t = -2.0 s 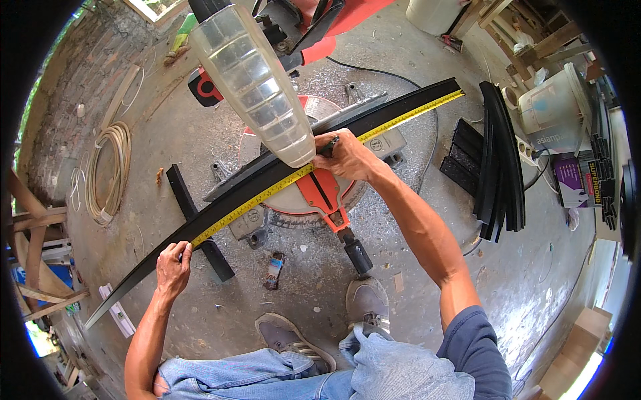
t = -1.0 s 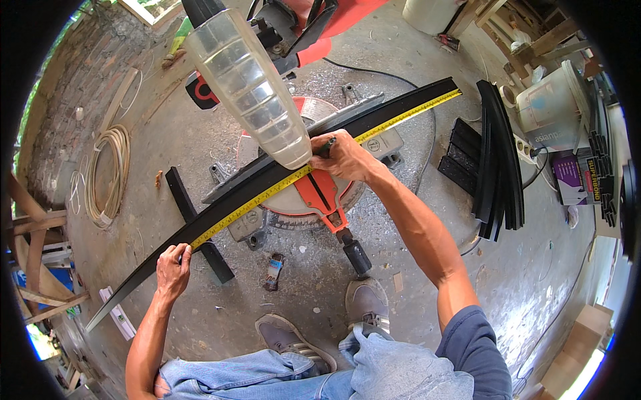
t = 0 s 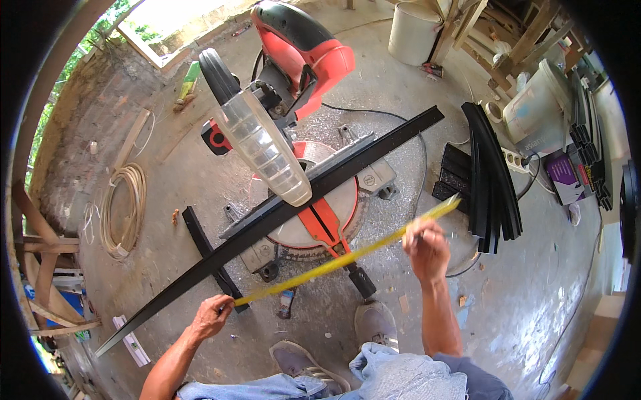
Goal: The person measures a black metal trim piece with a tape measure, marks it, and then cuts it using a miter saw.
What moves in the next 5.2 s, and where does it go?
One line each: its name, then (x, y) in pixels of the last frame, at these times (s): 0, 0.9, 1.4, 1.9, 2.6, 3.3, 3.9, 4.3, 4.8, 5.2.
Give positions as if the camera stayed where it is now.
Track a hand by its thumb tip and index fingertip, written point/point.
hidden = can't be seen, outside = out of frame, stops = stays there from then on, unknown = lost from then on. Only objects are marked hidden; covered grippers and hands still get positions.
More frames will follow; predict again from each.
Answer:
yellow tape measure with black case: (224, 307) (265, 330) stops
black marker pen: (419, 238) (313, 331) stops
long black metal trim piece: (277, 213) (277, 213) (288, 208) (290, 209) (308, 192) (346, 164) stops
red and black miter saw: (272, 125) (272, 125) (272, 125) (282, 120) (291, 133) (318, 182) (317, 187) stops
left hand: (232, 307)/(232, 304) (273, 339)/(269, 316) (246, 264)/(228, 242) (255, 248)/(219, 227) (252, 247)/(225, 228) (228, 246)/(222, 240) (230, 245)/(219, 233) (229, 245)/(221, 236) (232, 246)/(221, 234) (233, 246)/(219, 229)
right hand: (425, 234)/(413, 232) (318, 319)/(330, 311) (401, 75)/(398, 80) (266, 7)/(296, 14) (291, 60)/(301, 32) (369, 222)/(380, 150) (369, 229)/(378, 161) stops

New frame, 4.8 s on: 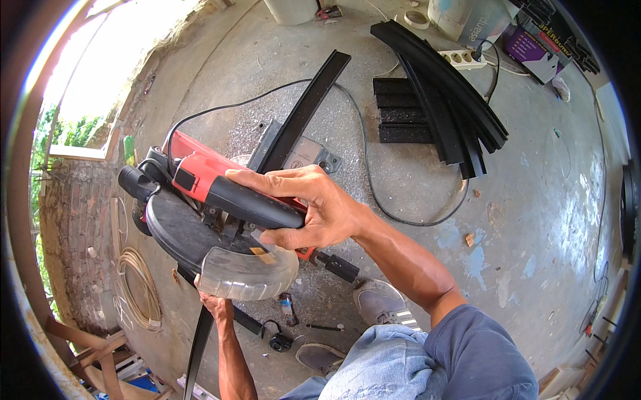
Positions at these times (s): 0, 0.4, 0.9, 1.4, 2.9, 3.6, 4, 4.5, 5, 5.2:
long black metal trim piece: (273, 161) (272, 161) (273, 160) (273, 161) (273, 159) (221, 285) (230, 274) (236, 266) stops
red and black miter saw: (222, 216) (224, 216) (224, 216) (223, 217) (224, 216) (212, 204) (198, 201) (197, 193) stops
left hand: (223, 281)/(210, 274) (224, 280)/(208, 271) (226, 279)/(210, 272) (224, 279)/(210, 272) (242, 268)/(223, 257) (253, 250)/(243, 240) (259, 240)/(248, 232) (262, 236)/(252, 228) stops
right hand: (274, 241)/(235, 173) (271, 240)/(234, 172) (271, 241)/(232, 173) (272, 240)/(232, 173) (267, 242)/(234, 171) (253, 199)/(240, 161) (174, 145)/(211, 160) (168, 110)/(207, 158) (162, 113)/(204, 154) (160, 117)/(204, 159)

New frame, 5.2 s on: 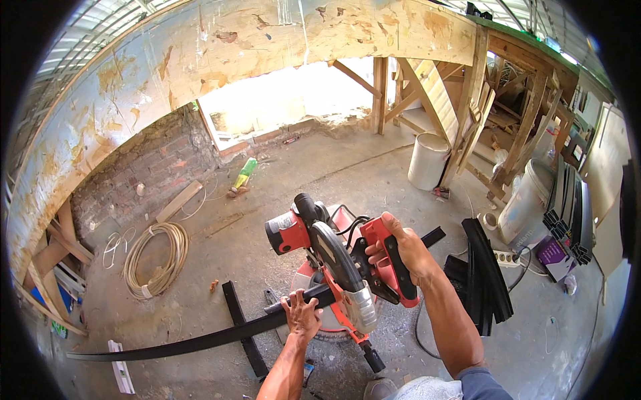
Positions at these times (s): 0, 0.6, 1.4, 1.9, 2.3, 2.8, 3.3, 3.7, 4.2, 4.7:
right hand: (390, 212)/(378, 246) (390, 217)/(377, 252) (395, 221)/(382, 254) (394, 225)/(382, 258) (395, 227)/(381, 257) stops

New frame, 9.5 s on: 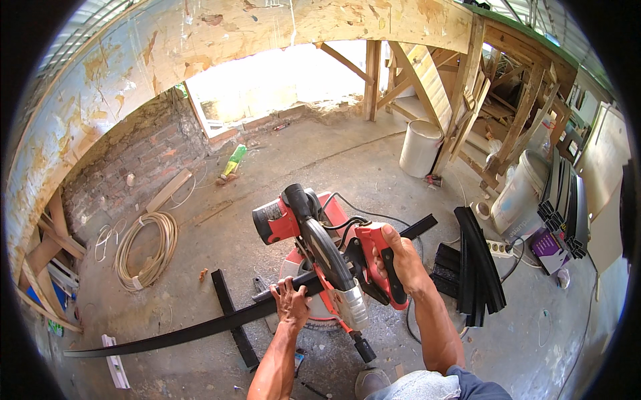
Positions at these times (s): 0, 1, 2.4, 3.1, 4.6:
right hand: (390, 223)/(375, 253) (394, 231)/(377, 261) (396, 236)/(379, 265) stops

